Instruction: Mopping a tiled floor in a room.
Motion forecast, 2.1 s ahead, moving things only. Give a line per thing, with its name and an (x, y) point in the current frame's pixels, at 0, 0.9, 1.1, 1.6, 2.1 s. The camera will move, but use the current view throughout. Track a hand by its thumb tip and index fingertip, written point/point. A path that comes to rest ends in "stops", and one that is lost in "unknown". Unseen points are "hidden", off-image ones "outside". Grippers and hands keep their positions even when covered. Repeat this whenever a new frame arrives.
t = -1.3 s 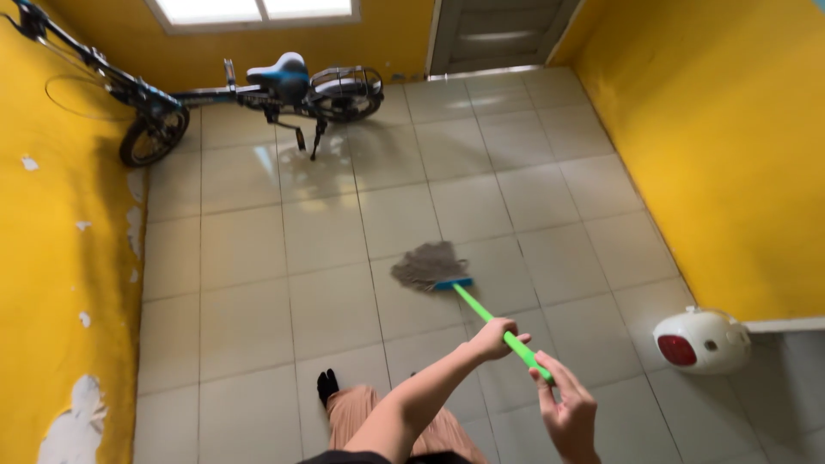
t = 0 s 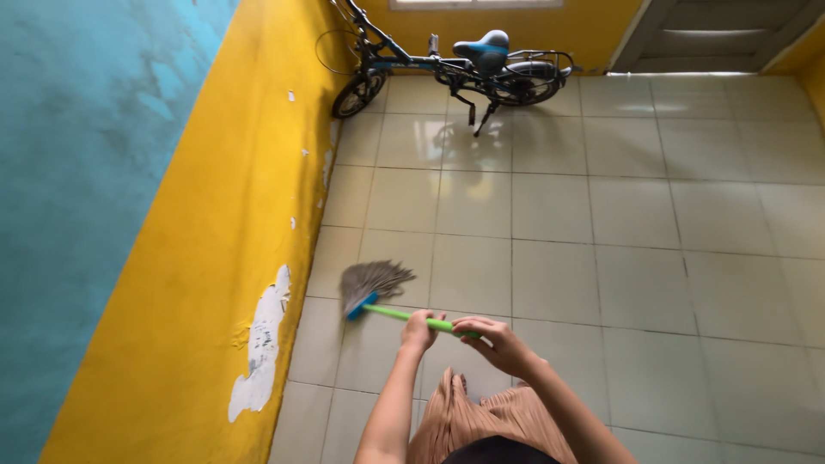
string mop with green handle: (376, 308) (478, 327) (558, 326) (698, 354) (602, 369)
left hand: (446, 316)/(433, 328) (551, 335)/(537, 336) (634, 355)/(616, 350) (796, 437)/(761, 424) (700, 420)/(677, 418)
right hand: (462, 339)/(455, 328) (629, 389)/(622, 374) (723, 406)/(718, 391) (789, 453)/(798, 446) (723, 427)/(722, 421)

